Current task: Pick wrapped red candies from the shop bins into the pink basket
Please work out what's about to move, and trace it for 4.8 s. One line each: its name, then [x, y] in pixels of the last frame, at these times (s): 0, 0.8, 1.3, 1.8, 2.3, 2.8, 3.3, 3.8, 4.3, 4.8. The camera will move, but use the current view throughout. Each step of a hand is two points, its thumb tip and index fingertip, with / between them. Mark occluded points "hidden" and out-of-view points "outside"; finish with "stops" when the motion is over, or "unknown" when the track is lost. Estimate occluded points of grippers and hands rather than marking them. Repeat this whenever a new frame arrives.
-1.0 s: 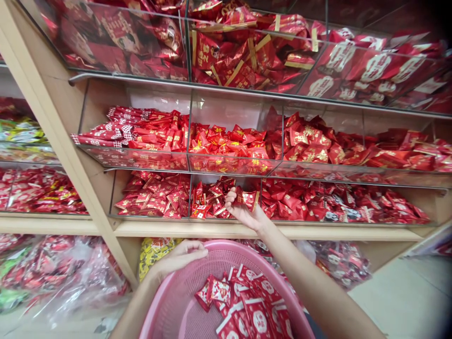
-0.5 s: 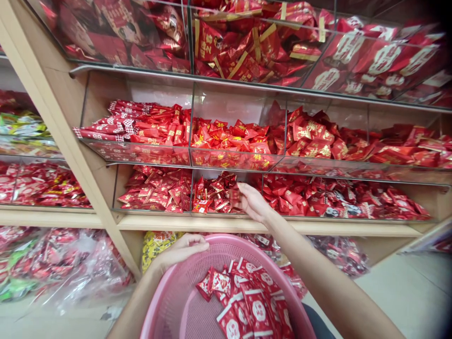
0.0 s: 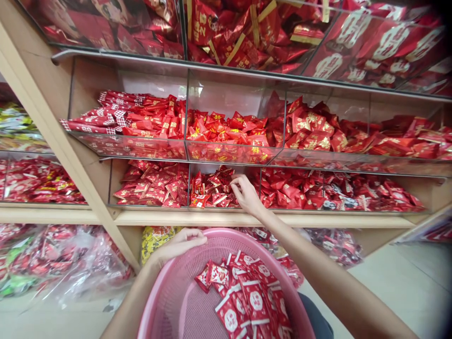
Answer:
red-orange candy with white label: hidden hidden hidden hidden hidden hidden hidden hidden [241, 202] [208, 250]
right hand: [233, 185]/[232, 187] [238, 188]/[237, 180] [234, 168]/[236, 167] [216, 182]/[216, 181] [245, 187]/[241, 186] [244, 198]/[242, 201] [244, 193]/[247, 196] [251, 186]/[250, 187] [256, 205]/[251, 198] [215, 235]/[208, 235]

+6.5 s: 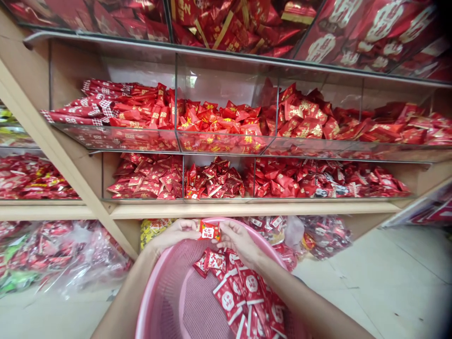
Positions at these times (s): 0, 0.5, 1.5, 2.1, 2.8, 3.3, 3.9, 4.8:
pink plastic basket: [215, 284] [214, 283] [219, 271] [223, 263] stops
red-orange candy with white label: [210, 231] [209, 236] [214, 235] [252, 230] [254, 233] [252, 235] stops
red-orange candy with white label: hidden hidden hidden hidden hidden hidden [236, 168] [240, 209]
left hand: [202, 236]/[196, 238] [203, 237]/[195, 241] [204, 233]/[201, 239] [211, 235]/[211, 235] [234, 183]/[231, 185] [241, 188]/[241, 175] [240, 157]/[236, 158] [252, 201]/[250, 201]
right hand: [221, 224]/[218, 229] [219, 223]/[222, 230] [228, 224]/[228, 231] [261, 217]/[259, 223] [267, 220]/[264, 227] [263, 221]/[261, 229] [261, 221]/[259, 229] [261, 220]/[259, 226]

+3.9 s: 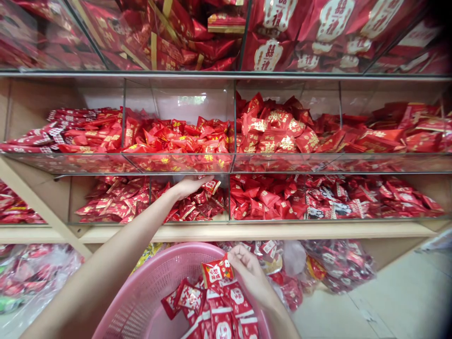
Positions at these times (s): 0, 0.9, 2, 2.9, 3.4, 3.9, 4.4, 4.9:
red-orange candy with white label: [218, 272] [219, 268] [207, 286] [214, 285] [218, 266] [189, 274] [178, 275] [181, 279]
red-orange candy with white label: [211, 187] [201, 240] [223, 267] [220, 275] [218, 262] [189, 270] [178, 271] [180, 275]
left hand: [214, 176]/[214, 176] [214, 230]/[218, 229] [228, 294]/[236, 260] [224, 211]/[225, 202] [227, 276]/[224, 245] [192, 284]/[200, 255] [176, 284]/[187, 256] [178, 287]/[189, 259]
right hand: [231, 254]/[231, 262] [232, 251]/[232, 259] [227, 255]/[225, 259] [223, 262]/[217, 252] [226, 257]/[225, 244] [204, 267]/[204, 243] [212, 204]/[209, 198] [203, 197]/[205, 188]

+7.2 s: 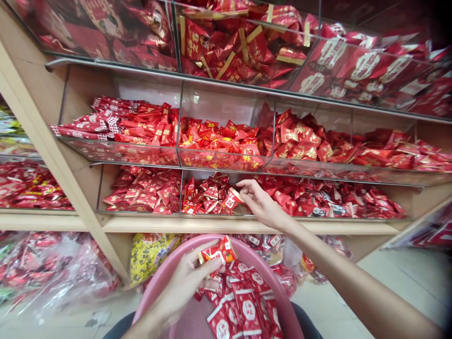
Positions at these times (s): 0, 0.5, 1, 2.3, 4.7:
red-orange candy with white label: [232, 199] [225, 258] [223, 262] [221, 271] [224, 279]
left hand: [221, 259]/[220, 239] [218, 259]/[223, 244] [217, 255]/[221, 240] [220, 256]/[223, 244] [225, 261]/[227, 249]
right hand: [243, 195]/[237, 187] [223, 239]/[206, 230] [210, 237]/[196, 231] [228, 188]/[216, 179] unknown

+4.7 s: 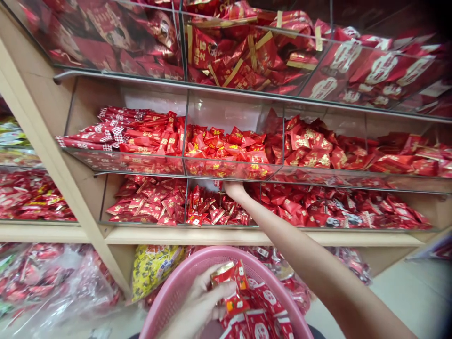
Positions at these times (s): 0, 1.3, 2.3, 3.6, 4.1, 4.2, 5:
red-orange candy with white label: [235, 301] [219, 295] [225, 312] [203, 286] [204, 287] [204, 287] [208, 287]
red-orange candy with white label: hidden [247, 257] [224, 280] [215, 250] [215, 249] [216, 250] [218, 252]
left hand: [235, 281]/[236, 265] [221, 263]/[230, 257] [230, 276]/[235, 266] [197, 249]/[209, 241] [199, 250]/[209, 240] [200, 251]/[209, 240] [202, 252]/[209, 242]

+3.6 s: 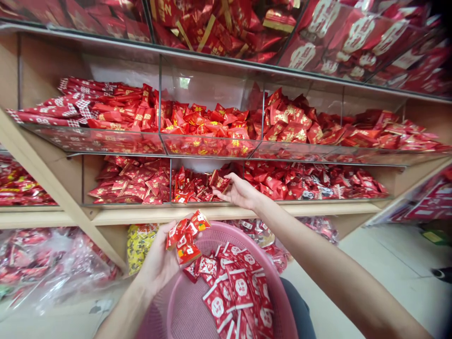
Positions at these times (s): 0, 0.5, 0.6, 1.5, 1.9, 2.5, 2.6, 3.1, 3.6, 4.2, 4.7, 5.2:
red-orange candy with white label: [187, 252] [188, 254] [188, 253] [191, 253] [192, 255] [195, 257] stops
dark red candy with pale edges: hidden hidden hidden hidden hidden [214, 173] [221, 172] [230, 175] [229, 170] [229, 181] [224, 181] [216, 191]
left hand: [180, 223]/[193, 216] [182, 223]/[193, 215] [183, 224]/[193, 216] [185, 225]/[193, 217] [184, 226]/[193, 218] [185, 228]/[195, 219] stops
right hand: [224, 177]/[218, 179] [226, 186]/[222, 181] [228, 187]/[224, 185] [217, 185]/[217, 181] [193, 185]/[189, 184] [220, 170]/[215, 171] [230, 168]/[225, 171] [236, 174]/[236, 176] [236, 170]/[233, 169] [235, 183]/[231, 182] [232, 180]/[235, 184] [225, 204]/[219, 200]

